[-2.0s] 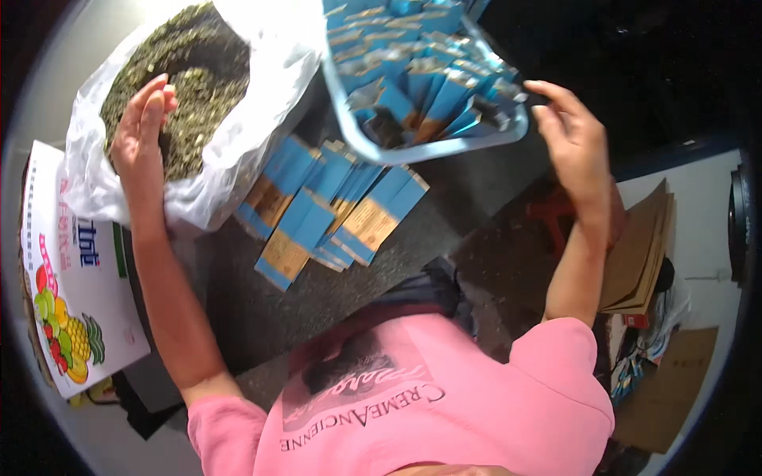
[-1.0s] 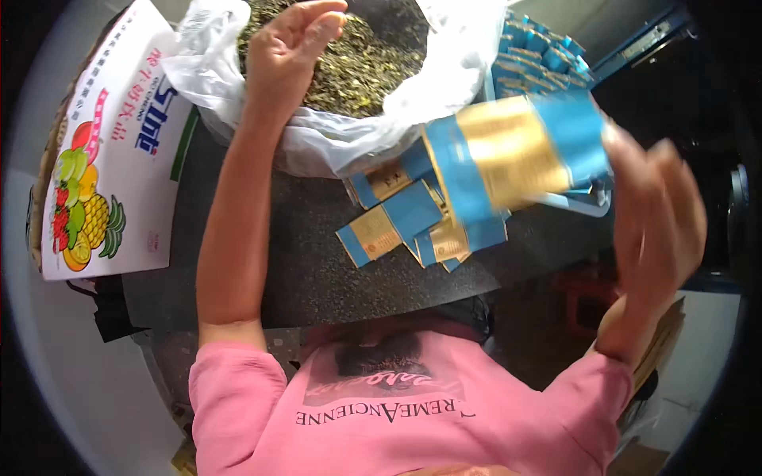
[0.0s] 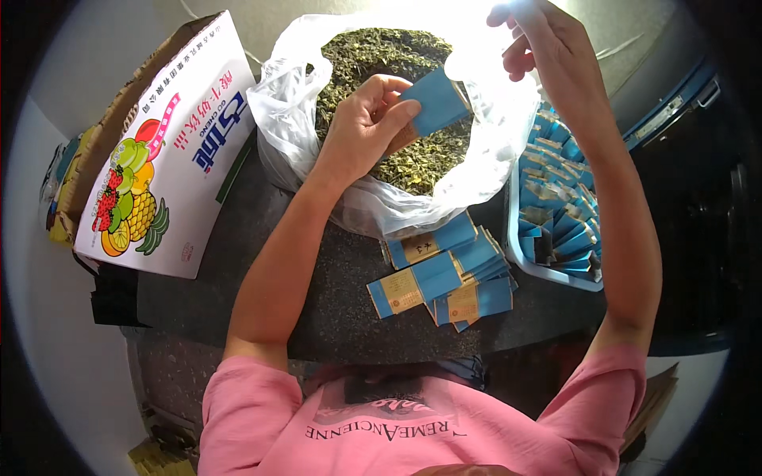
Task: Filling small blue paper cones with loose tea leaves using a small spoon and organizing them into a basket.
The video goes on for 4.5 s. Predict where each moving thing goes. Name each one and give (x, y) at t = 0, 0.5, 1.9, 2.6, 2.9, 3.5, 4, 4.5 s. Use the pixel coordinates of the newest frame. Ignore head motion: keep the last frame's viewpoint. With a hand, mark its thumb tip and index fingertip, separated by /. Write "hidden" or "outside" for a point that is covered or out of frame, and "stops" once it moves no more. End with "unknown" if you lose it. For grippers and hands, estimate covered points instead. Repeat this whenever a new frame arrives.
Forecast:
clear plastic spoon: hidden (461, 79) hidden (472, 53) (429, 65) (453, 56) (469, 51) (437, 56)
blue and gold paper pouch: (425, 109) (422, 101) (411, 100) (414, 94) stops
left hand: (417, 104)/(410, 93) (433, 122)/(417, 81) (411, 122)/(404, 91) stops
right hand: (521, 6)/(502, 30) (476, 39)/(463, 67) (409, 91)/(410, 98) (503, 31)/(488, 46) (454, 59)/(442, 64) (421, 99)/(419, 107) (488, 35)/(475, 46) (469, 50)/(445, 50)

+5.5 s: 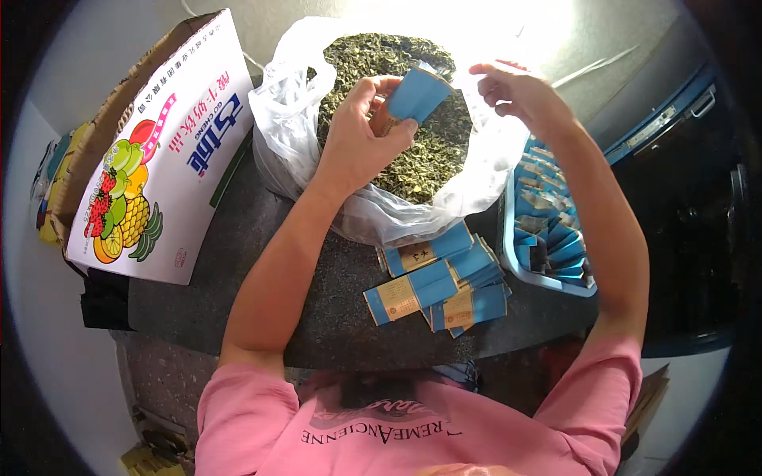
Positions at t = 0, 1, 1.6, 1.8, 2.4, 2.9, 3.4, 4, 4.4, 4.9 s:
clear plastic spoon: (467, 79) hidden (664, 297) (643, 310) (581, 340) (535, 356) (510, 341) (511, 336) (577, 285) (541, 195)
blue and gold paper pouch: (412, 100) (408, 99) (654, 227) (648, 289) (585, 272) (591, 279) (591, 279) (591, 279) hidden hidden
blue and gold paper pouch: (410, 290) (410, 290) (410, 290) (410, 290) (410, 290) (410, 290) (410, 290) (417, 288) (469, 292) (444, 218)
left hand: (412, 125)/(400, 93) (415, 129)/(395, 90) (395, 109)/(388, 86) (390, 110)/(386, 88) (387, 109)/(385, 89) (414, 81)/(414, 74) (447, 154)/(446, 140) (419, 312)/(414, 266) (461, 334)/(464, 254) (458, 263)/(444, 178)
right hand: (483, 65)/(471, 74) (436, 67)/(434, 69) (672, 241)/(671, 228) (663, 302)/(662, 295) (594, 277)/(595, 266) (550, 319)/(544, 315) (551, 308)/(527, 309) (558, 310)/(524, 319) (621, 276)/(588, 284) (584, 181)/(560, 203)

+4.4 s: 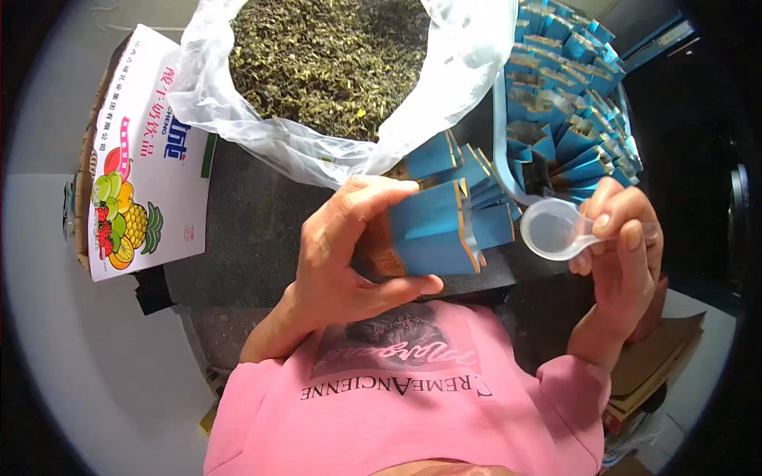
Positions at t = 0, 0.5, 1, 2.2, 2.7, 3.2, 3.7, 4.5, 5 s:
clear plastic spoon: (569, 231) (454, 110) (373, 57) outside (318, 12) (354, 8) outside outside (360, 15)
blue and gold paper pouch: (423, 233) (355, 157) (333, 86) (315, 51) stops
left hand: (426, 279)/(405, 189) (391, 204)/(342, 111) (363, 112)/(324, 65) (336, 66)/(308, 37) stops
right hand: (635, 231)/(590, 230) (526, 77)/(505, 116) (396, 42)/(394, 58) outside outside outside outside outside outside/(368, 10)

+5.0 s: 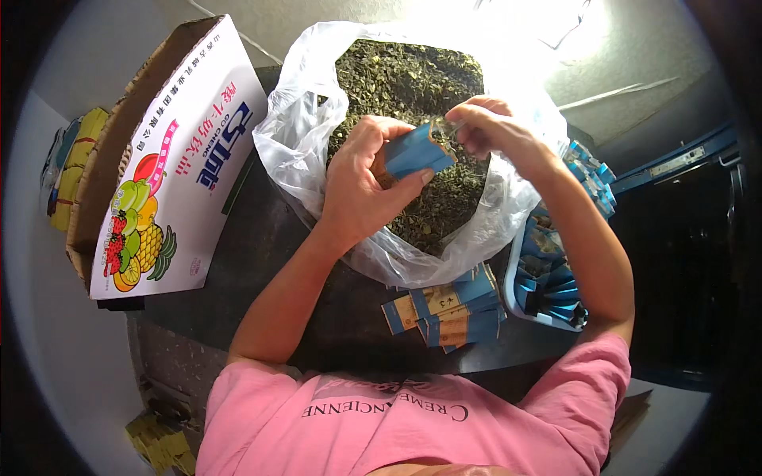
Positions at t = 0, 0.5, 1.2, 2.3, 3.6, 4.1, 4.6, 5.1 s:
clear plastic spoon: (445, 125) (453, 133) (506, 144) (527, 367) (563, 366) (538, 367) (579, 351) (565, 310)
blue and gold paper pouch: (412, 155) (414, 151) (435, 107) (509, 347) hidden hidden hidden hidden
blue and gold paper pouch: (463, 327) (463, 327) (463, 327) (463, 327) (463, 327) (472, 328) (475, 335) (472, 288)
left hand: (423, 172)/(409, 134) (425, 172)/(409, 134) (451, 133)/(427, 98) (501, 370)/(545, 326) (455, 336)/(468, 321) (457, 328)/(468, 315) (453, 339)/(467, 333) (448, 294)/(456, 297)
right hand: (460, 107)/(451, 121) (473, 120)/(458, 125) (530, 162)/(518, 139) (517, 364)/(523, 353) (599, 361)/(586, 343) (591, 346)/(554, 338) (617, 350)/(597, 341) (624, 304)/(589, 301)

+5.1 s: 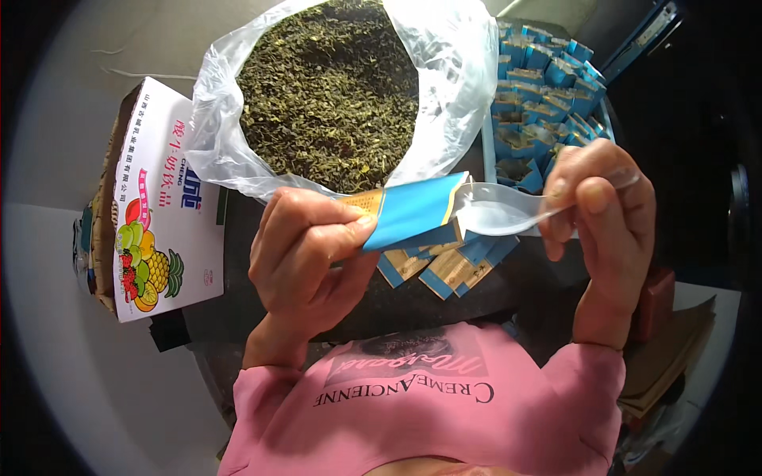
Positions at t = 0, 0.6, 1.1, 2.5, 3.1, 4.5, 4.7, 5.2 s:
clear plastic spoon: (518, 208) (358, 66) (345, 57) (360, 33) (371, 22) (334, 31) (377, 33) (363, 45)
blue and gold paper pouch: (405, 214) (339, 92) (327, 84) (330, 80) stops
left hand: (379, 229)/(367, 228) (362, 117)/(329, 78) (337, 100)/(313, 73) (340, 96)/(316, 76) (341, 95)/(313, 75) (338, 96)/(314, 74) (341, 97)/(317, 75) (340, 97)/(310, 72)
right hand: (606, 175)/(561, 188) (366, 46)/(356, 64) (351, 26)/(352, 47) outside/(382, 9) (388, 6)/(380, 6) (374, 16)/(356, 17) (397, 15)/(390, 20) (369, 23)/(367, 37)

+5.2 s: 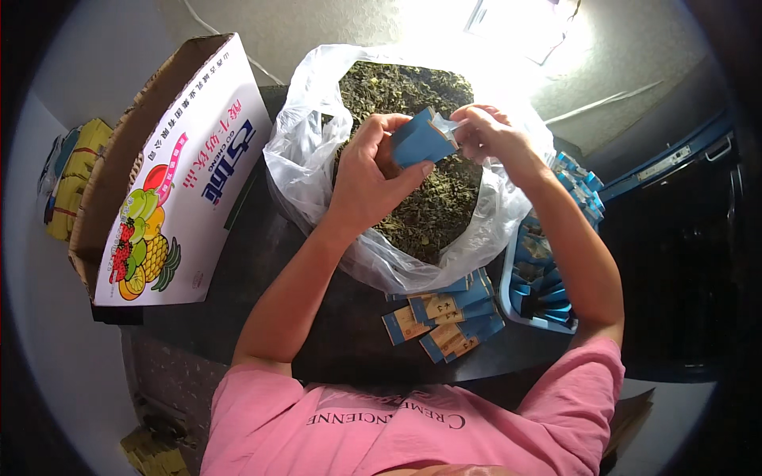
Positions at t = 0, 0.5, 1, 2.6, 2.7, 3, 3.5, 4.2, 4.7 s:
clear plastic spoon: (450, 125) (461, 124) hidden hidden hidden hidden (541, 366) (505, 350) (503, 339)
blue and gold paper pouch: (419, 142) (419, 142) (415, 139) (589, 317) (583, 318) (578, 321) hidden hidden hidden
left hand: (427, 167)/(409, 130) (428, 166)/(411, 128) (420, 160)/(406, 126) (374, 121)/(383, 116) (375, 122)/(384, 116) (395, 133)/(405, 131) (445, 338)/(460, 307) (424, 293)/(423, 280) (419, 292)/(417, 285)
right hand: (466, 110)/(454, 118) (491, 116)/(475, 119) (496, 119)/(480, 111) (597, 333)/(597, 326) (589, 332)/(589, 324) (583, 333)/(590, 317) (591, 350)/(551, 339) (552, 333)/(521, 330) (546, 337)/(521, 334)

